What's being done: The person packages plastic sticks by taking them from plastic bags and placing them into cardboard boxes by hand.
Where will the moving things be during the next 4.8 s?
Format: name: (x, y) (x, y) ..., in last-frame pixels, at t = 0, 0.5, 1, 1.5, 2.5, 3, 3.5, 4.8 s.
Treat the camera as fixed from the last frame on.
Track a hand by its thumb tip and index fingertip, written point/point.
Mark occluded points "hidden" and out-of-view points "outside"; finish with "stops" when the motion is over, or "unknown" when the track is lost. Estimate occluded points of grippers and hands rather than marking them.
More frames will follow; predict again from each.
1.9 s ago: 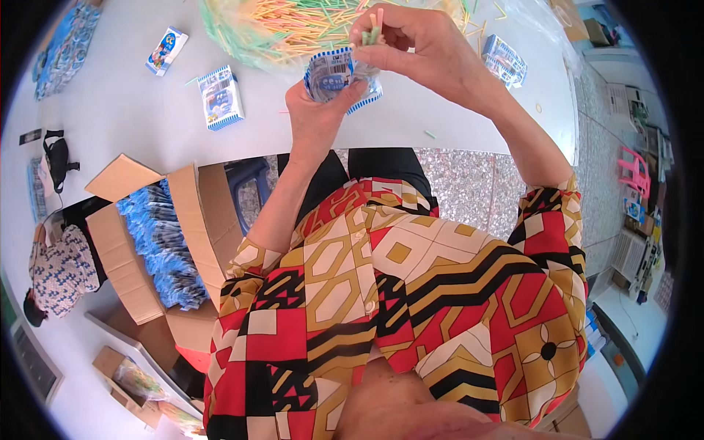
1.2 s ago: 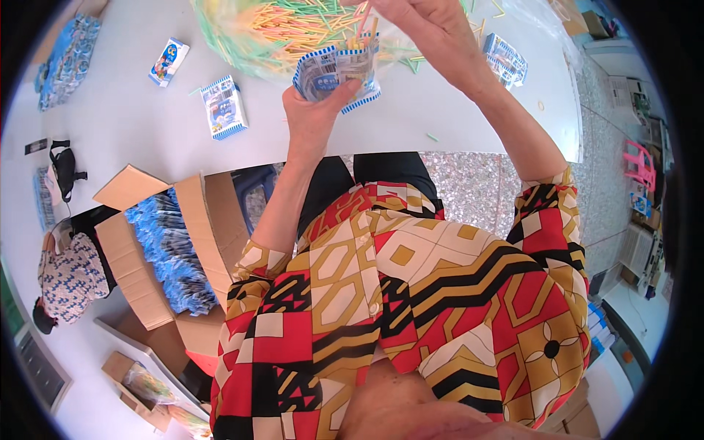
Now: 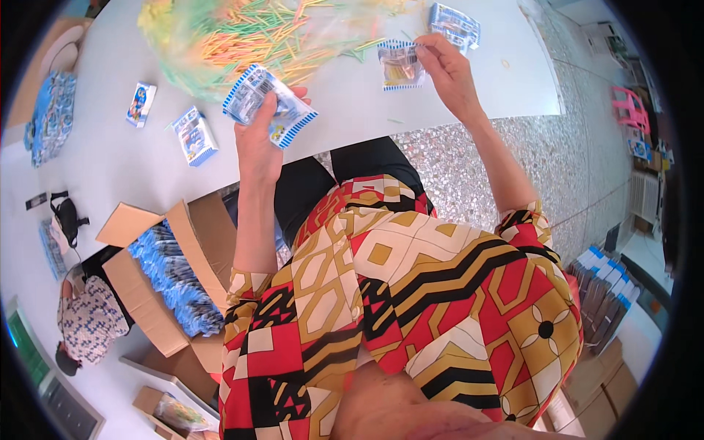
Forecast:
stack of empty blue-and-white pouches: (264, 102) (280, 92) (288, 97) (273, 112) (262, 113) (272, 124) (260, 139) (268, 140)
blue-and-white plastic pouch: (400, 64) (444, 54) (415, 77) stops
blue-and-white plastic pouch: hidden hidden (319, 96) (312, 113) (294, 104) (299, 118) (290, 127) (298, 130)
left hand: (271, 94)/(278, 83) (299, 92)/(297, 77) (321, 99)/(309, 85) (313, 115)/(305, 94) (300, 112)/(287, 96) (306, 129)/(288, 108) (294, 137)/(279, 121) (301, 138)/(288, 121)
right hand: (420, 54)/(415, 46) (463, 43)/(463, 36) (327, 87)/(324, 79) (311, 91)/(307, 80) (311, 98)/(294, 84) (304, 115)/(299, 106) (312, 24)/(284, 15) (305, 31)/(305, 23)

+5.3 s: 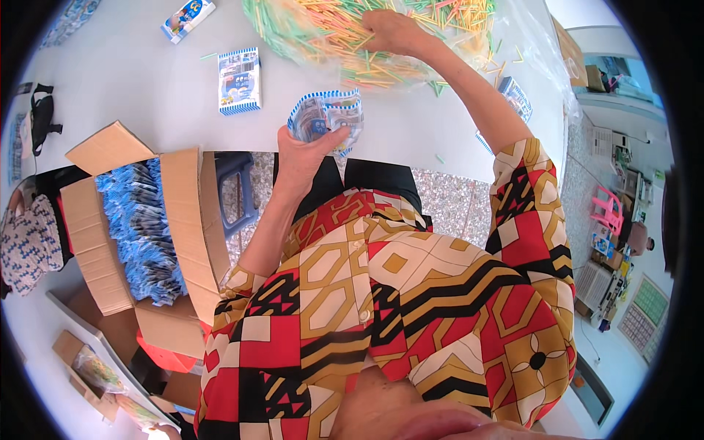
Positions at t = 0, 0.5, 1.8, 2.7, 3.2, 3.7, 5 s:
stack of empty blue-and-white pouches: (310, 118) (308, 117) (330, 95) (357, 76) (356, 65) (365, 66) (372, 53)
blue-and-white plastic pouch: (345, 121) (342, 119) (365, 99) (389, 82) (389, 77) (397, 79) (405, 66)
bunch of colored plastic sticks: hidden hidden (403, 27) (435, 52) (442, 35) (433, 40) (420, 36)
left hand: (345, 129)/(339, 110) (345, 130)/(338, 109) (360, 109)/(354, 95) (382, 95)/(377, 86) (390, 89)/(383, 76) (396, 90)/(389, 75) (402, 77)/(395, 64)
right hand: (367, 47)/(371, 31) (360, 35)/(363, 29) (398, 28)/(405, 31) (437, 57)/(436, 43) (439, 36)/(436, 27) (431, 40)/(424, 37) (419, 32)/(405, 26)

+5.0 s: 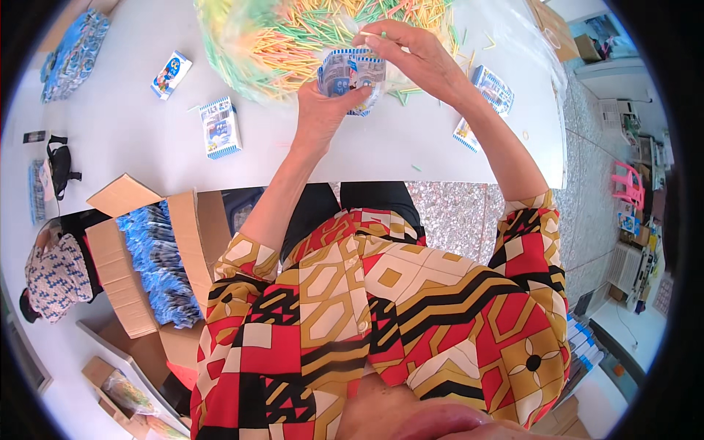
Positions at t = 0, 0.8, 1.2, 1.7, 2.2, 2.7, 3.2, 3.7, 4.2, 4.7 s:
stack of empty blue-and-white pouches: (337, 74) (335, 77) (325, 82) (221, 105) (226, 119) (231, 126) (257, 121) (282, 116) (293, 116) (284, 114)
blue-and-white plastic pouch: (371, 79) (370, 77) (361, 86) (256, 96) (260, 104) (267, 111) (290, 109) (316, 110) (321, 115) (320, 108)
bunch of colored plastic sticks: (374, 46) (375, 39) (364, 52) hidden hidden hidden hidden hidden hidden (324, 97)
left hand: (369, 90)/(362, 79) (366, 91)/(361, 80) (357, 94)/(351, 81) (261, 101)/(243, 83) (265, 118)/(246, 101) (268, 122)/(252, 106) (284, 123)/(279, 113) (313, 121)/(308, 112) stops
right hand: (369, 43)/(360, 40) (373, 21)/(350, 31) (359, 53)/(337, 52) (327, 116)/(315, 103) (308, 127)/(303, 123) (284, 129)/(285, 127) (323, 47)/(313, 42) (323, 82)/(311, 78) (304, 96)/(296, 80) (330, 83)/(324, 79)

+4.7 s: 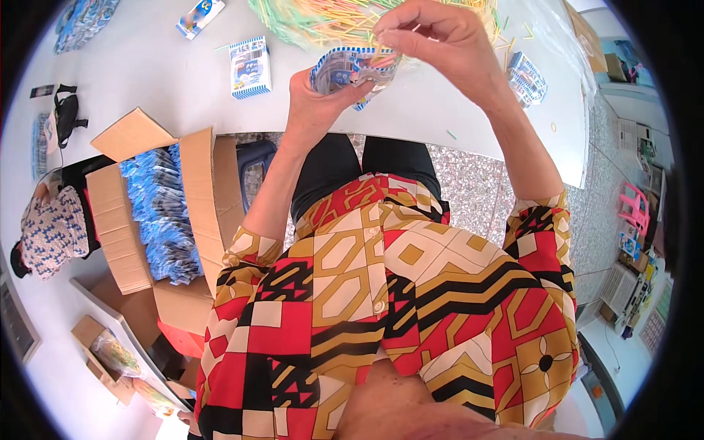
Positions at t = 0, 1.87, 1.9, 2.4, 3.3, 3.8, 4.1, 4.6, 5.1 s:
stack of empty blue-and-white pouches: (333, 71) (350, 81) (350, 81) (348, 79) (349, 78) (366, 83) (379, 80) (363, 82) (346, 82)
blue-and-white plastic pouch: (378, 70) (393, 85) (392, 85) (393, 86) (485, 96) (533, 126) (525, 108) stops
bunch of colored plastic sticks: (380, 62) (396, 67) (395, 67) (394, 69) hidden hidden hidden hidden hidden
left hand: (368, 84)/(364, 72) (380, 94)/(377, 85) (380, 94)/(377, 84) (384, 96)/(380, 76) (364, 79)/(367, 72) (377, 84)/(384, 81) (396, 88)/(396, 80) (393, 95)/(390, 82) (380, 101)/(376, 82)
right hand: (399, 45)/(393, 40) (408, 64)/(399, 55) (405, 64)/(396, 56) (414, 77)/(401, 64) (472, 94)/(470, 89) (514, 117)/(514, 113) (526, 106)/(537, 100) (398, 82)/(403, 81) (398, 80)/(397, 63)

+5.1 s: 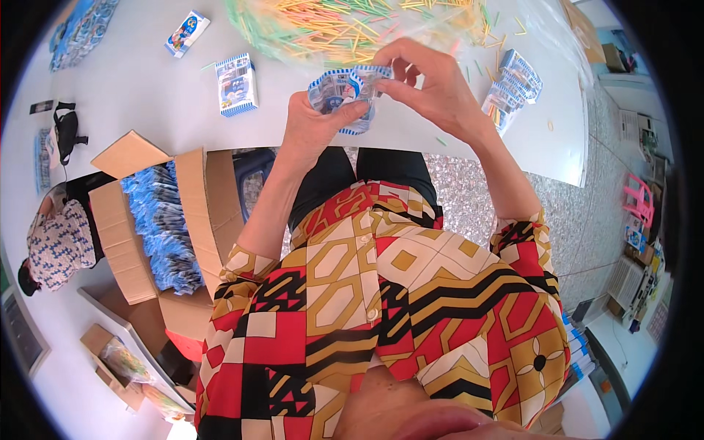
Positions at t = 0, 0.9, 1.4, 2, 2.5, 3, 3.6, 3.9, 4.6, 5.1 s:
stack of empty blue-and-white pouches: (330, 92) (337, 105) (326, 121) (298, 121) (300, 122) (304, 118) (297, 106) (297, 101) (316, 94) (317, 95)
blue-and-white plastic pouch: (364, 93) (367, 113) (363, 130) (336, 109) (338, 111) (343, 108) (341, 97) (340, 93) (357, 88) (361, 87)
bunch of colored plastic sticks: hidden hidden hidden hidden hidden hidden (391, 11) (390, 16) (413, 19) (418, 31)
left hand: (364, 109)/(360, 90) (371, 125)/(364, 105) (361, 134)/(357, 121) (336, 126)/(324, 105) (339, 128)/(326, 107) (340, 124)/(327, 108) (338, 113)/(323, 92) (338, 108)/(325, 87) (351, 99)/(344, 86) (349, 100)/(345, 88)
right hand: (380, 86)/(378, 70) (386, 107)/(381, 99) (373, 117)/(364, 106) (344, 18)/(348, 14) (327, 20)/(337, 12) (354, 15)/(357, 11) (376, 22)/(381, 20) (372, 25)/(374, 25) (385, 27)/(384, 22) (397, 53)/(394, 43)

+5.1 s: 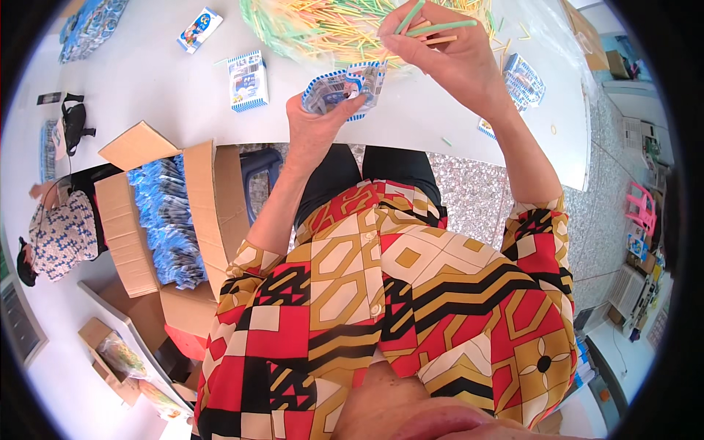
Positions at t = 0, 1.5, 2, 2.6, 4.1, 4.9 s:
stack of empty blue-and-white pouches: (326, 93) (326, 81) (325, 78) (331, 81) (350, 95) (352, 83)
blue-and-white plastic pouch: (368, 86) (365, 66) (356, 84) (356, 83) (382, 86) (385, 73)
bunch of colored plastic sticks: (421, 29) (416, 42) hidden hidden (416, 42) (390, 58)
left hand: (356, 99)/(353, 87) (348, 87)/(344, 74) (348, 77)/(343, 65) (356, 92)/(350, 81) (371, 104)/(366, 93) (381, 95)/(373, 85)
right hand: (402, 49)/(399, 40) (400, 47)/(412, 51) (393, 56)/(397, 56) (385, 69)/(397, 66) (401, 44)/(398, 41) (392, 32)/(381, 33)

